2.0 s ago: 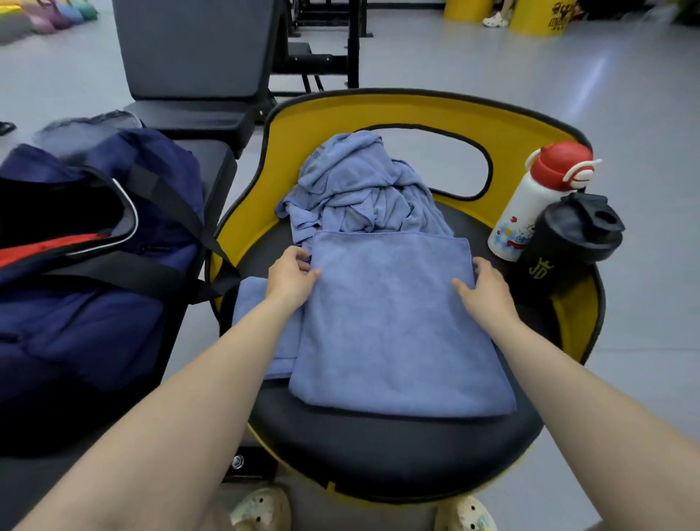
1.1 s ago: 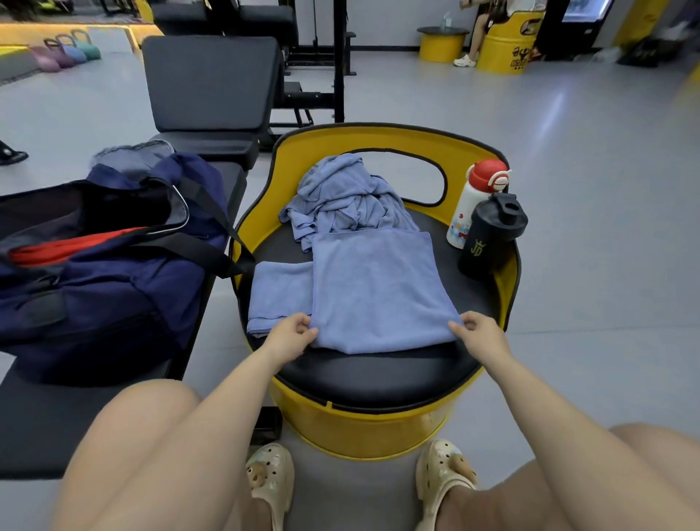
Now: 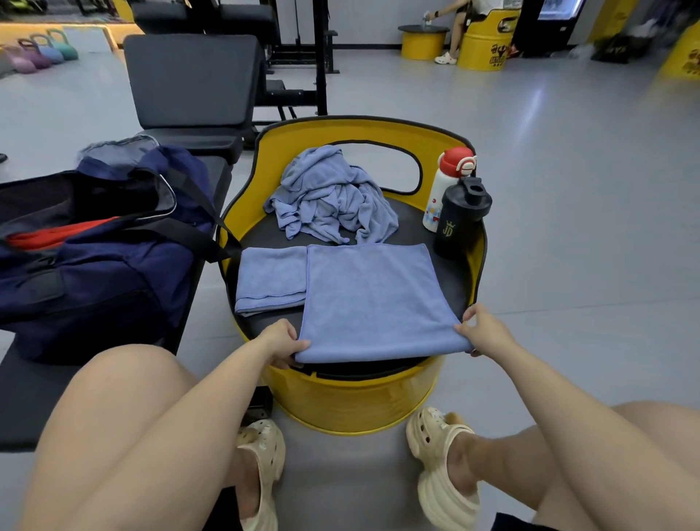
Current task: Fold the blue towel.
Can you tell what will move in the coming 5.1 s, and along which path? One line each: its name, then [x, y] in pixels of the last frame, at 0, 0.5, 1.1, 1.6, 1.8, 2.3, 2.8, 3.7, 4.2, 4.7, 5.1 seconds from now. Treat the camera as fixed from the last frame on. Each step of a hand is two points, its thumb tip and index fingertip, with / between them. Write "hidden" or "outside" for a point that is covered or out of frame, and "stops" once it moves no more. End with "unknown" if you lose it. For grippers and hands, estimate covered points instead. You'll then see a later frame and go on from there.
blue microfiber towel: [375, 303] [377, 303] [384, 314] [384, 301] [382, 302] [382, 298] [380, 299] [374, 298] [376, 298] [375, 297] [362, 295]
left hand: [308, 341]/[294, 340] [306, 357]/[315, 344] [313, 334]/[312, 345] [306, 281]/[309, 298] [307, 271]/[307, 288] [321, 255]/[313, 261] [321, 265]/[310, 253] [424, 315]/[425, 294] [415, 321]/[419, 291] [412, 318]/[414, 291] [393, 272]/[394, 271]
right hand: [456, 324]/[464, 322] [456, 353]/[453, 342] [467, 325]/[466, 333] [467, 281]/[462, 291] [461, 278]/[456, 288] [446, 263]/[445, 271] [441, 262]/[444, 270] [443, 319]/[449, 328] [463, 315]/[468, 317] [450, 305]/[446, 312] [410, 292]/[408, 279]

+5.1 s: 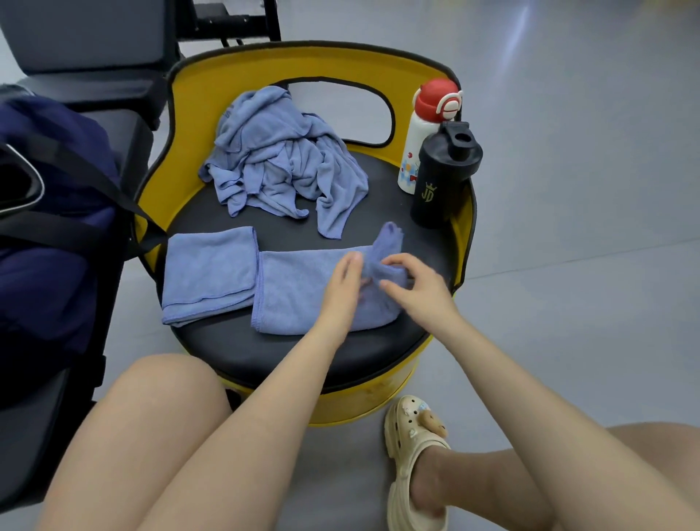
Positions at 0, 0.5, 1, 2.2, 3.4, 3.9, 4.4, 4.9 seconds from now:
blue microfiber towel: [323, 288] [329, 291] [335, 286] [351, 287] [345, 290] [366, 289] [364, 287] [331, 285]
left hand: [360, 257]/[363, 253] [336, 276]/[333, 269] [319, 273]/[319, 274] [377, 297]/[366, 267] [316, 291]/[307, 264] [302, 281]/[278, 270] [302, 271]/[291, 283] [271, 245]/[263, 235]
right hand: [382, 281]/[380, 264] [365, 284]/[366, 274] [350, 304]/[358, 281] [433, 281]/[436, 281] [345, 295]/[347, 264] [369, 292]/[370, 263] [363, 287]/[372, 257] [315, 290]/[327, 259]

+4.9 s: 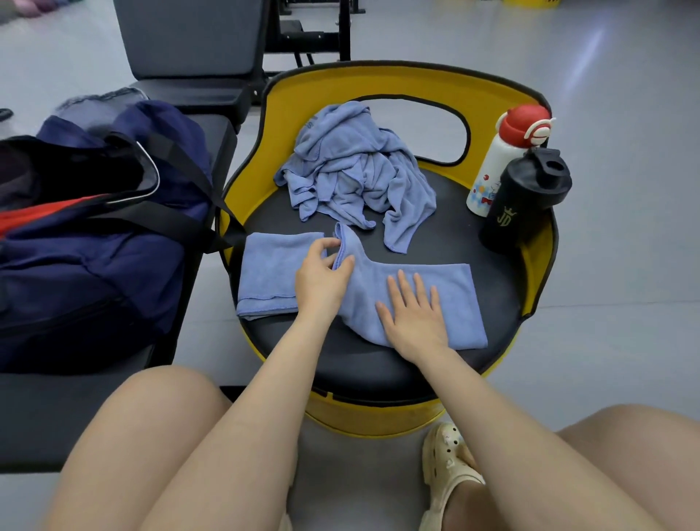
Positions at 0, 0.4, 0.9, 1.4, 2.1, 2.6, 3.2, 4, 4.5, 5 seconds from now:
blue microfiber towel: [399, 299] [385, 294] [395, 296] [408, 293] [409, 296] [405, 296] [395, 302] [284, 250] [263, 260] [266, 260]
left hand: [349, 253]/[341, 244] [351, 254]/[341, 239] [382, 282]/[380, 264] [364, 324]/[416, 292] [397, 299]/[396, 272] [389, 298]/[371, 271] [372, 298]/[365, 296] [265, 252]/[261, 238] [242, 268]/[226, 250] [266, 277]/[253, 253]
right hand: [381, 301]/[393, 273] [363, 280]/[353, 286] [397, 282]/[400, 276] [439, 277]/[441, 291] [434, 276]/[444, 255] [419, 290]/[426, 267] [422, 302]/[430, 310] [328, 253]/[323, 248] [305, 259]/[323, 230] [290, 274]/[300, 249]

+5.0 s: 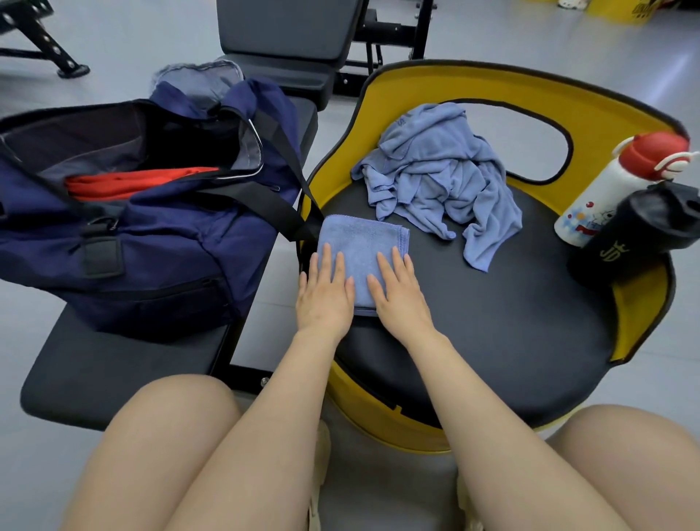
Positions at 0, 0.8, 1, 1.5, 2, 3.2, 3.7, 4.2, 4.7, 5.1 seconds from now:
blue microfiber towel: [362, 261] [377, 248] stops
blue microfiber towel: [454, 183] [454, 183] [454, 183] [467, 192] [469, 185] [482, 179] [487, 133] outside outside outside
left hand: [347, 274]/[334, 247] [431, 248]/[432, 219] [440, 258]/[444, 230] [459, 256]/[463, 246] [468, 262]/[477, 237] [540, 191]/[534, 179] [554, 30]/[563, 17] outside unknown
right hand: [371, 276]/[381, 251] [467, 247]/[478, 219] [473, 255]/[483, 230] [491, 261]/[478, 261] [481, 239]/[484, 243] [523, 185]/[527, 162] [605, 36]/[603, 19] outside unknown

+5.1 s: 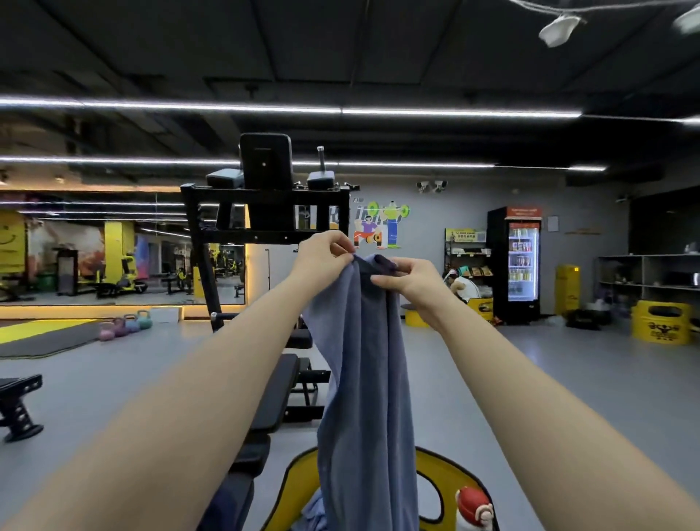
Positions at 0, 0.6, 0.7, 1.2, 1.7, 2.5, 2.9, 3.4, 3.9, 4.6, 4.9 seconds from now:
blue microfiber towel: [366, 389] [367, 405] [360, 411] [373, 470] [387, 523] outside outside outside outside outside outside
left hand: [350, 253]/[355, 251] [351, 239]/[355, 240] [346, 244]/[349, 246] [340, 295]/[334, 297] [311, 366]/[322, 355] [327, 434]/[334, 433] [325, 492]/[336, 492] outside outside outside outside
right hand: [372, 280]/[371, 268] [391, 255]/[393, 216] [384, 269]/[380, 243] [416, 287]/[416, 290] [462, 341]/[452, 335] [453, 435]/[446, 431] [439, 489]/[430, 486] outside outside outside outside

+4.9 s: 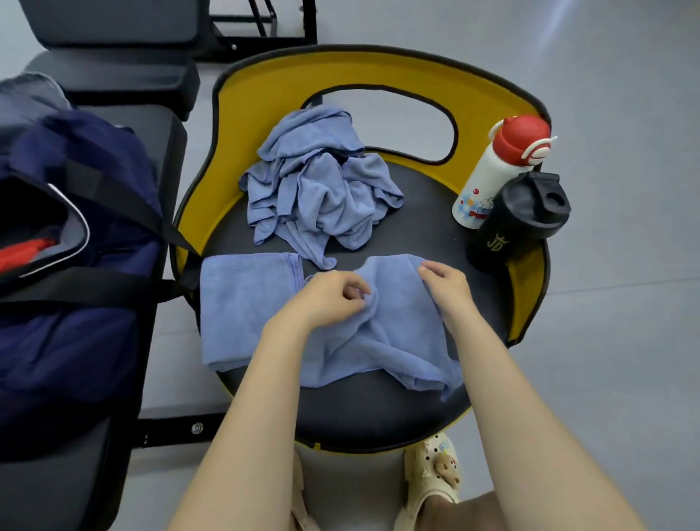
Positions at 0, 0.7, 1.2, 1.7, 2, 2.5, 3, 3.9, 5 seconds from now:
blue microfiber towel: [383, 325] [393, 328] [388, 317] [381, 294] [385, 278] [389, 331] [380, 322] [455, 247] [441, 262]
left hand: [352, 298]/[368, 297] [358, 303]/[355, 310] [299, 253]/[310, 258] [276, 219]/[281, 219] [235, 202]/[220, 190] [269, 266]/[273, 256] [245, 294]/[234, 308] [287, 151]/[280, 116] [288, 168]/[287, 138]
right hand: [421, 269]/[420, 264] [433, 266]/[422, 255] [470, 251]/[471, 235] [496, 215]/[501, 198] [530, 197]/[531, 194] [460, 304]/[462, 312] [503, 241]/[489, 243] [667, 171]/outside [624, 223]/[622, 191]

